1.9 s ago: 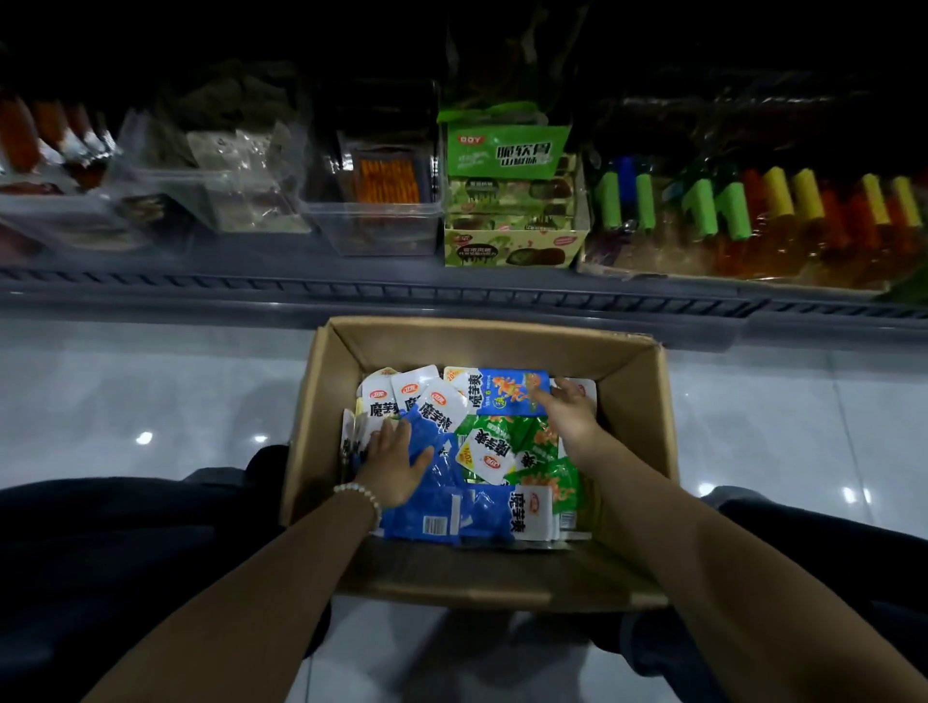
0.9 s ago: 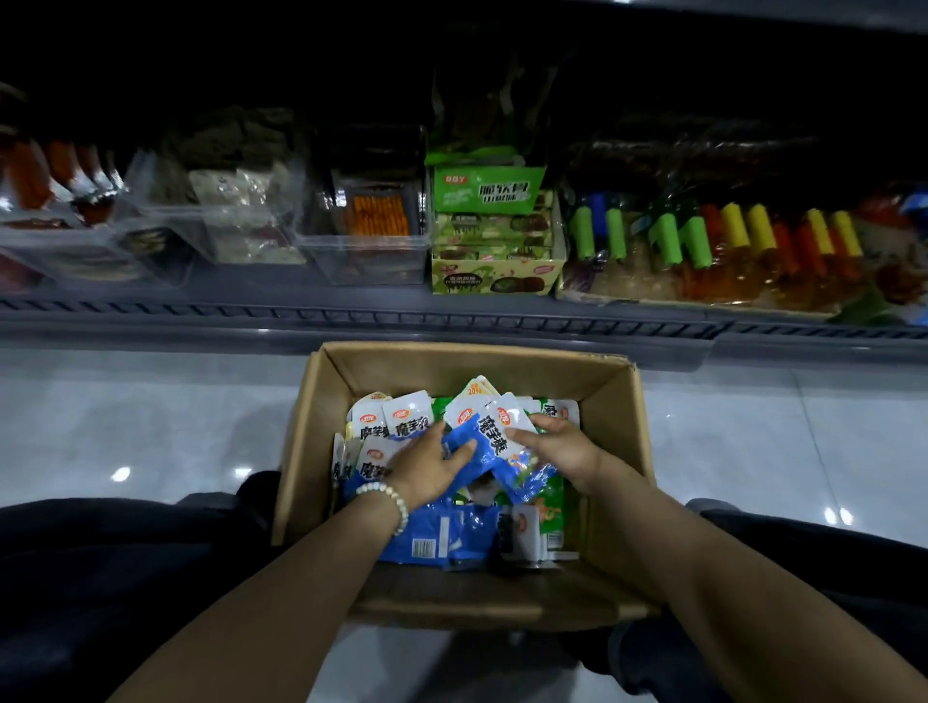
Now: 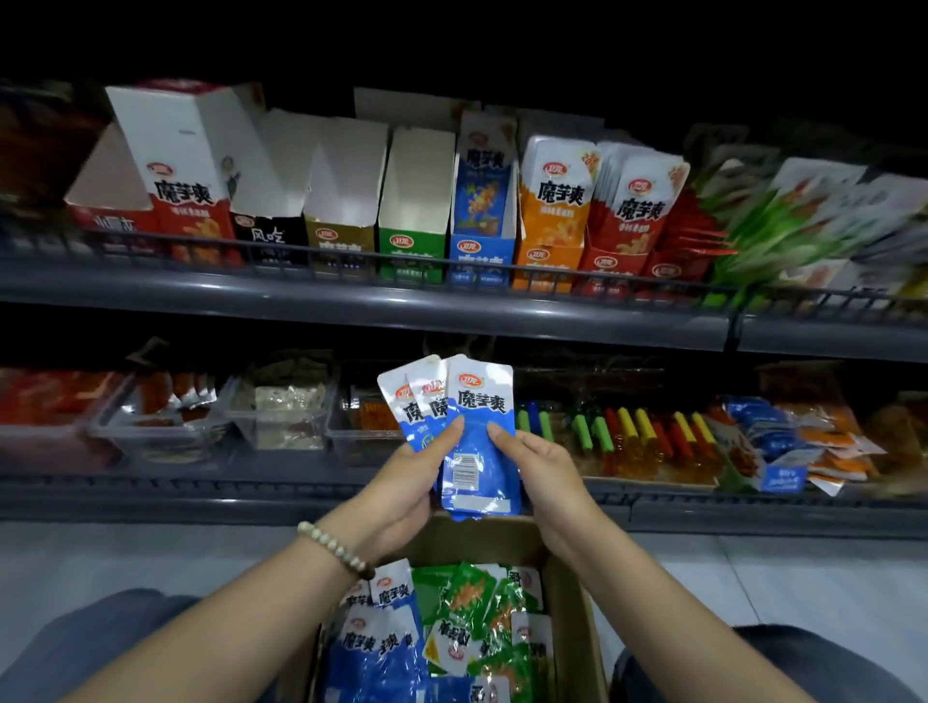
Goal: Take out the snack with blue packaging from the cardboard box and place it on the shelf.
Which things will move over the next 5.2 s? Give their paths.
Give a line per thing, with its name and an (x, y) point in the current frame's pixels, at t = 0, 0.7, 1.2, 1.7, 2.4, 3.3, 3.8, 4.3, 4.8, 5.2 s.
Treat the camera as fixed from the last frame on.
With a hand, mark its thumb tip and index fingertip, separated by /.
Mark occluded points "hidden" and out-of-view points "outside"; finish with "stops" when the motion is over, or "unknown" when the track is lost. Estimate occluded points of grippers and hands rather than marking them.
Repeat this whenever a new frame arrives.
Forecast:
bunch of blue snack packets: (467, 435) (459, 416) (462, 440) (466, 423) (469, 393) (495, 184) (521, 114) (491, 163) (487, 191) (482, 186)
left hand: (466, 419)/(479, 419) (424, 389)/(450, 404) (457, 419)/(478, 425) (440, 407)/(446, 404) (461, 399)/(467, 383) (475, 172)/(486, 168) (449, 175)/(408, 125) (457, 185)/(456, 137) (459, 186)/(455, 138) (464, 205)/(450, 169)
right hand: (486, 429)/(475, 438) (519, 401)/(503, 393) (471, 437)/(466, 406) (471, 428)/(470, 425) (470, 406)/(479, 370) (504, 170)/(516, 86) (527, 105)/(544, 73) (490, 151)/(492, 80) (492, 153)/(477, 103) (501, 144)/(498, 83)

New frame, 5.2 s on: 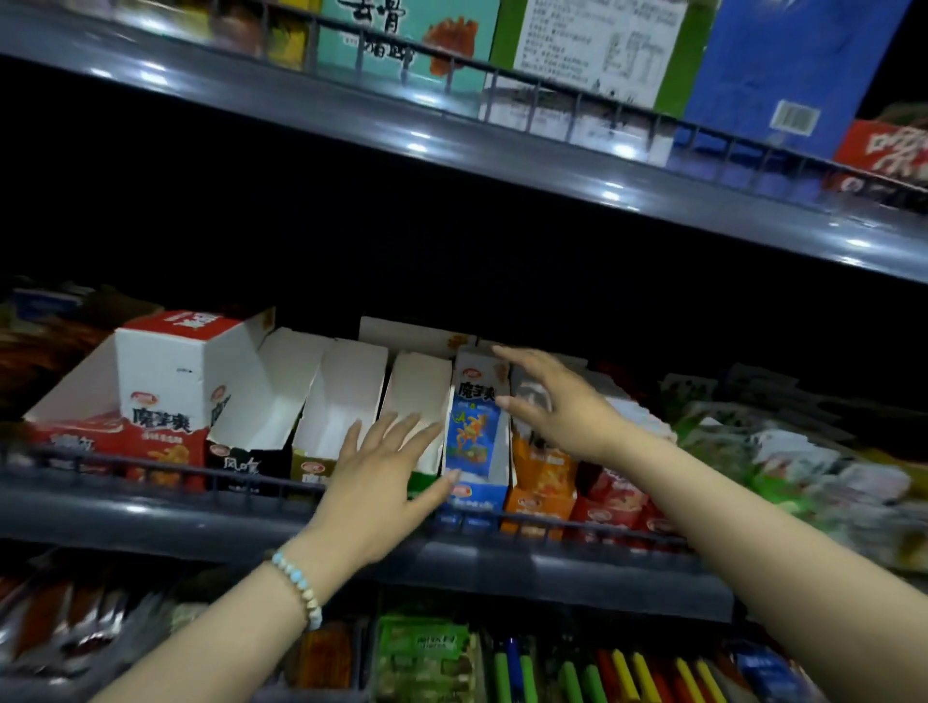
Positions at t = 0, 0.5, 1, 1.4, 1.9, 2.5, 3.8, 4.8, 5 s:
left hand: (459, 472)/(445, 409) outside outside outside outside outside outside/(438, 693) outside outside/(428, 681)
right hand: (497, 397)/(496, 342) outside/(469, 665) outside outside outside outside (505, 692)/(501, 671) (445, 702)/(461, 654) (436, 702)/(449, 666)

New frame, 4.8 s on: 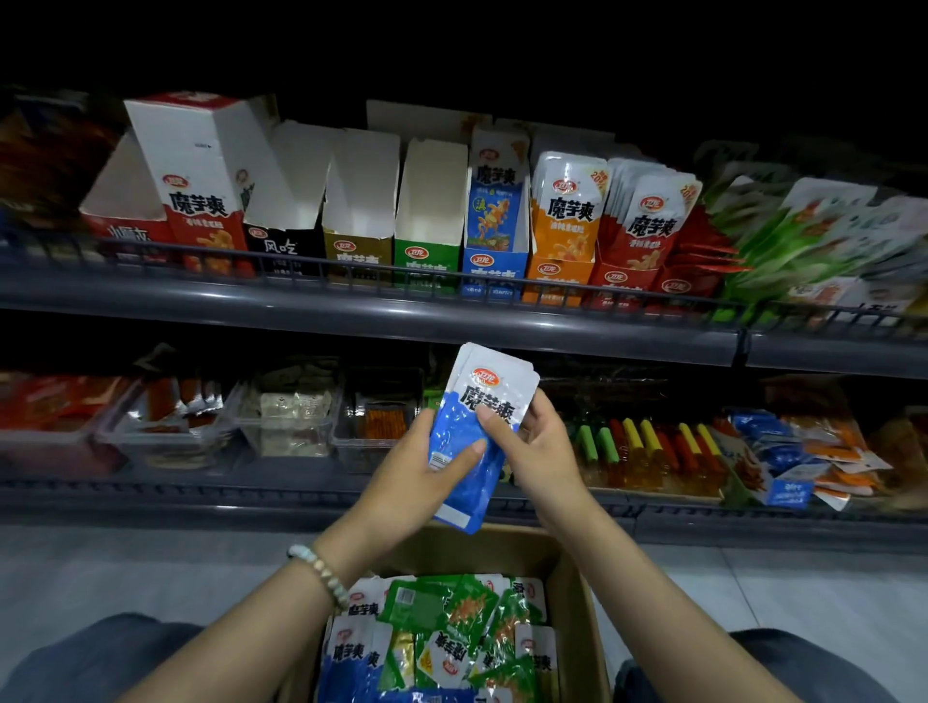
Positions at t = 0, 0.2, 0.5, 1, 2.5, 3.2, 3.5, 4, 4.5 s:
bunch of blue snack packets: (477, 435) (476, 437) (459, 408) (482, 426) (554, 155) (499, 201) (496, 212) (496, 204) (496, 204)
left hand: (484, 437)/(468, 418) (505, 479)/(465, 399) (489, 432)/(477, 414) (477, 420)/(507, 449) (468, 157)/(454, 133) (473, 216)/(466, 165) (473, 217)/(465, 168) (452, 270)/(440, 223) (359, 521)/(336, 481)
right hand: (480, 412)/(491, 384) (473, 413)/(481, 392) (486, 385)/(481, 389) (483, 394)/(516, 356) (565, 143)/(589, 83) (498, 184)/(502, 122) (500, 190)/(490, 121) (499, 201)/(498, 142) (442, 503)/(441, 457)

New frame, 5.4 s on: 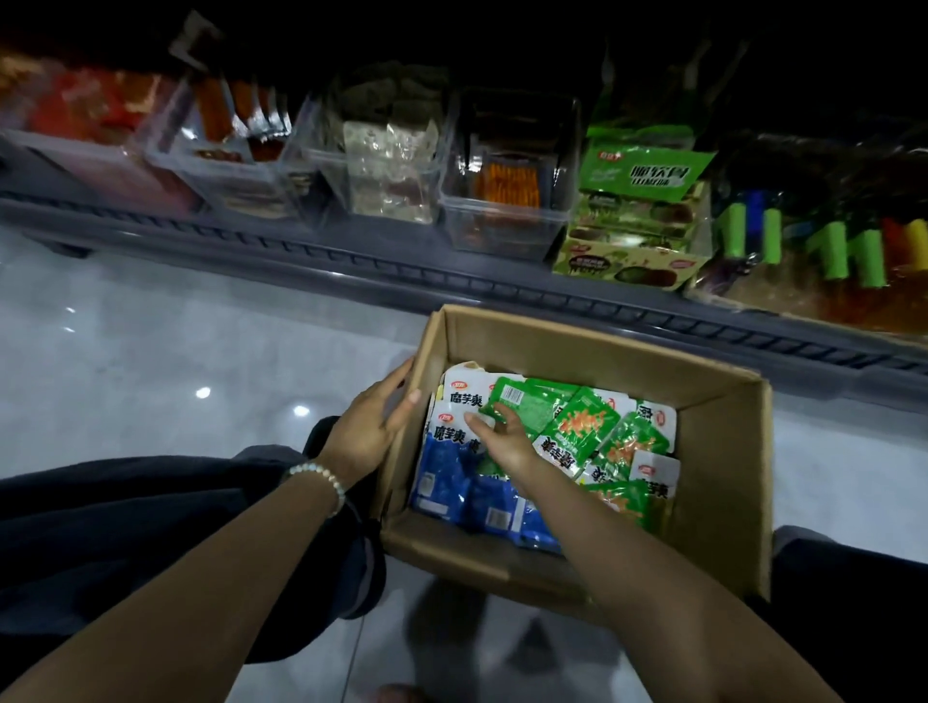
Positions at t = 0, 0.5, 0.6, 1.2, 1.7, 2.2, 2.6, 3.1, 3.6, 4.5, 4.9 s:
bunch of blue snack packets: (444, 464) (443, 464) (443, 463) (478, 476) (582, 427) (785, 456) (819, 113) (764, 98) (836, 237) (823, 233) (875, 193)
gold snack packet: hidden hidden hidden (453, 455) (536, 405) (812, 247) (898, 208) (814, 204) (723, 232) (673, 195) (766, 48)
left hand: (424, 387)/(421, 353) (416, 386)/(418, 354) (417, 387)/(418, 353) (418, 388)/(414, 355) (558, 373)/(505, 322) (884, 289)/(864, 307) (837, 37)/(878, 89) (846, 155)/(817, 99) (810, 230)/(776, 187) (866, 133)/(860, 253) (876, 130)/(848, 206)
right hand: (465, 414)/(490, 404) (427, 411)/(463, 394) (424, 412)/(459, 394) (478, 434)/(489, 410) (572, 374)/(579, 342) outside outside/(877, 93) (871, 102)/(890, 73) (773, 177)/(770, 133) (844, 115)/(828, 93) (882, 97)/(838, 87)

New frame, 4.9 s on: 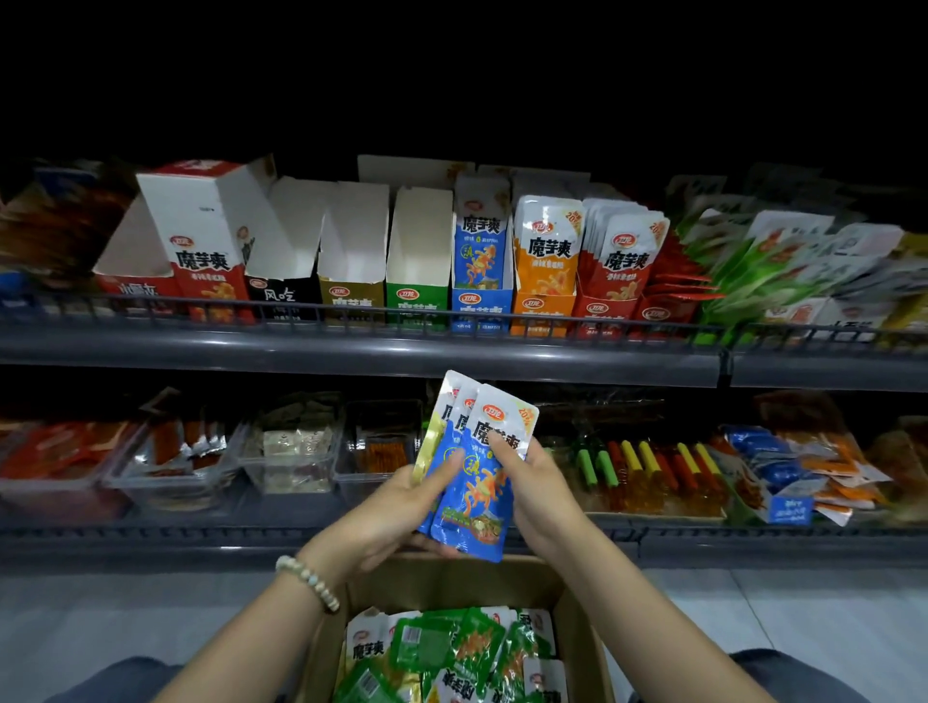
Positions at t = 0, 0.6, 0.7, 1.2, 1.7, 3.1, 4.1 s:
bunch of blue snack packets: (480, 473) (455, 377) (445, 338) (450, 196) (467, 195) (373, 199) (373, 199)
gold snack packet: (439, 428) (419, 338) (415, 308) (406, 267) (397, 256) (385, 135) (374, 221)
left hand: (466, 456)/(479, 476) (451, 394)/(450, 403) (446, 360)/(449, 368) (422, 263)/(438, 279) (406, 255)/(425, 263) (310, 242)/(294, 211) (309, 247)/(301, 214)
right hand: (486, 435)/(478, 429) (480, 362)/(499, 306) (479, 333)/(485, 281) (498, 231)/(506, 170) (490, 214)/(507, 177) (398, 114)/(410, 68) (376, 181)/(376, 159)

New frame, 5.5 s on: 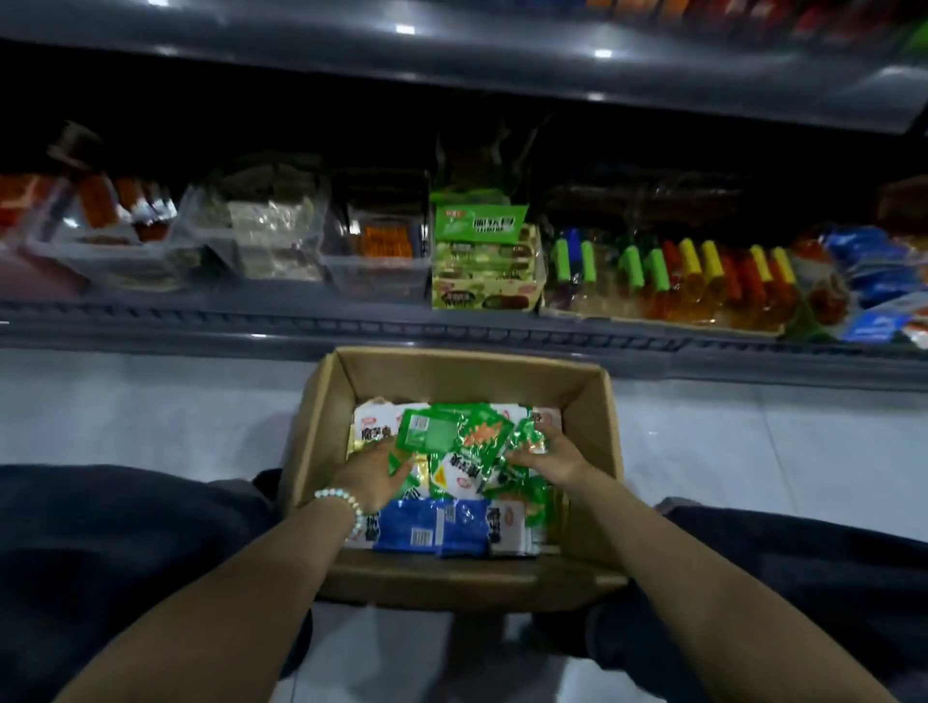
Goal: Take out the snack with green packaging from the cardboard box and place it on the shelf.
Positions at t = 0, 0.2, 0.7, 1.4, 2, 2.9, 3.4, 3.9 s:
bunch of green snack packets: (480, 451) (480, 451) (474, 448) (488, 448) (482, 430) (524, 313) (521, 241) (477, 175)
left hand: (418, 457)/(403, 438) (426, 462)/(410, 441) (453, 466)/(443, 443) (469, 463)/(461, 452) (484, 459)/(459, 445) (477, 285)/(479, 278) (503, 234)/(510, 211) (478, 194)/(475, 161)
right hand: (504, 457)/(531, 427) (517, 465)/(541, 456) (497, 460)/(516, 435) (496, 461)/(520, 452) (494, 461)/(496, 450) (580, 350)/(585, 305) (562, 274)/(540, 288) (508, 237)/(517, 190)

